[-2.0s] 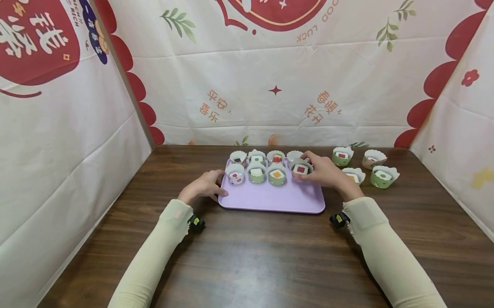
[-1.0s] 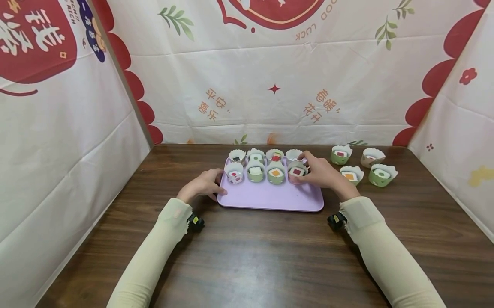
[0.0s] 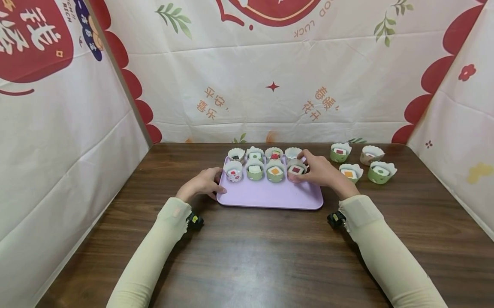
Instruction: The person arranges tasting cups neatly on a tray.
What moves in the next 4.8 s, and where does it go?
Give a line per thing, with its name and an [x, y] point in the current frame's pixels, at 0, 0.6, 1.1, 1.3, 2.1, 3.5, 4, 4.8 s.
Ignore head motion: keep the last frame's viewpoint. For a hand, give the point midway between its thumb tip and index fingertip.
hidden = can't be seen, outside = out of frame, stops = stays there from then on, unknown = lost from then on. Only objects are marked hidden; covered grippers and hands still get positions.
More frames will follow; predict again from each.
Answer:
green paper cup with green-dotted sweet: [381, 173] [381, 173] [381, 173] [381, 173] [381, 173] [379, 173] [378, 172] [380, 162]
right hand: [303, 168] [311, 163] [341, 149] [355, 147] [397, 156] [387, 176] [388, 176] [393, 156]

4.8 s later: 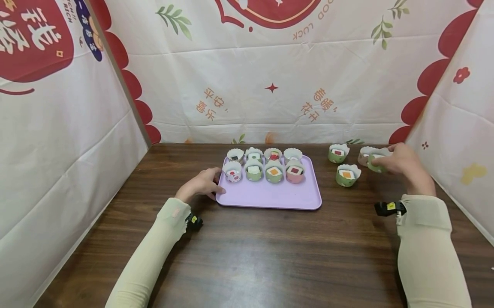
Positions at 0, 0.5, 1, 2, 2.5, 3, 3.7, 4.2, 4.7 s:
green paper cup with green-dotted sweet: [377, 163] [371, 154] [365, 152] [342, 155] [329, 162] [309, 168] [272, 176] [247, 180] [234, 182]
right hand: [390, 157] [383, 148] [376, 146] [350, 151] [335, 157] [314, 166] [278, 175] [252, 180] [240, 180]

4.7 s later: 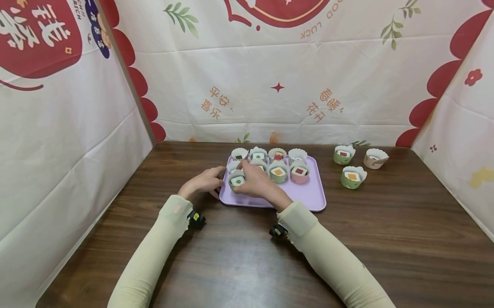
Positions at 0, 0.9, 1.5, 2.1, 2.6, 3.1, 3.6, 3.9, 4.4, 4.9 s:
right hand: [244, 179] [242, 183] [244, 182] [245, 180] [248, 180] [251, 175] [283, 162] [315, 160] [345, 152] [368, 159]

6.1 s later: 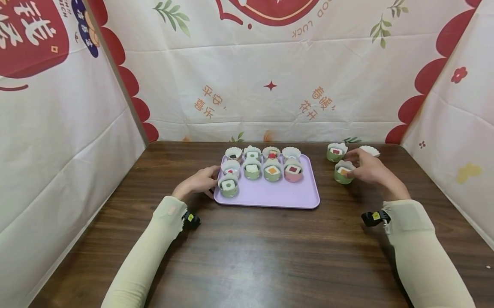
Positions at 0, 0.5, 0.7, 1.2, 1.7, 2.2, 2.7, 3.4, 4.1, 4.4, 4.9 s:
green paper cup with orange-topped sweet: [344, 173] [345, 172] [344, 172] [344, 172] [347, 169] [345, 164] [338, 159] [327, 160] [313, 159] [299, 162] [280, 165]
right hand: [355, 165] [351, 169] [351, 169] [352, 169] [354, 166] [352, 160] [345, 156] [332, 157] [316, 157] [303, 159] [285, 162]

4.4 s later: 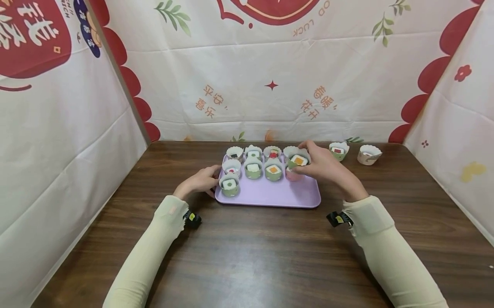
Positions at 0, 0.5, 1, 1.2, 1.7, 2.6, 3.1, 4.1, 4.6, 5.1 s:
green paper cup with orange-topped sweet: [299, 162] [280, 164] [268, 166] [262, 169] [254, 176] [251, 184] stops
right hand: [304, 158] [286, 162] [274, 165] [267, 167] [259, 176] [257, 182] stops

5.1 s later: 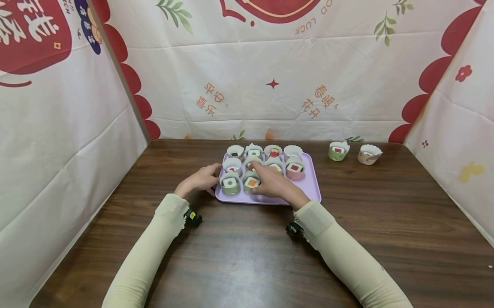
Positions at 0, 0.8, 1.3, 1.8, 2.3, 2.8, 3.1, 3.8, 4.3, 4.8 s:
right hand: [257, 180] [262, 178] [273, 164] [302, 153] [353, 150] [379, 157] [379, 161] [376, 166] [377, 166] [382, 157]

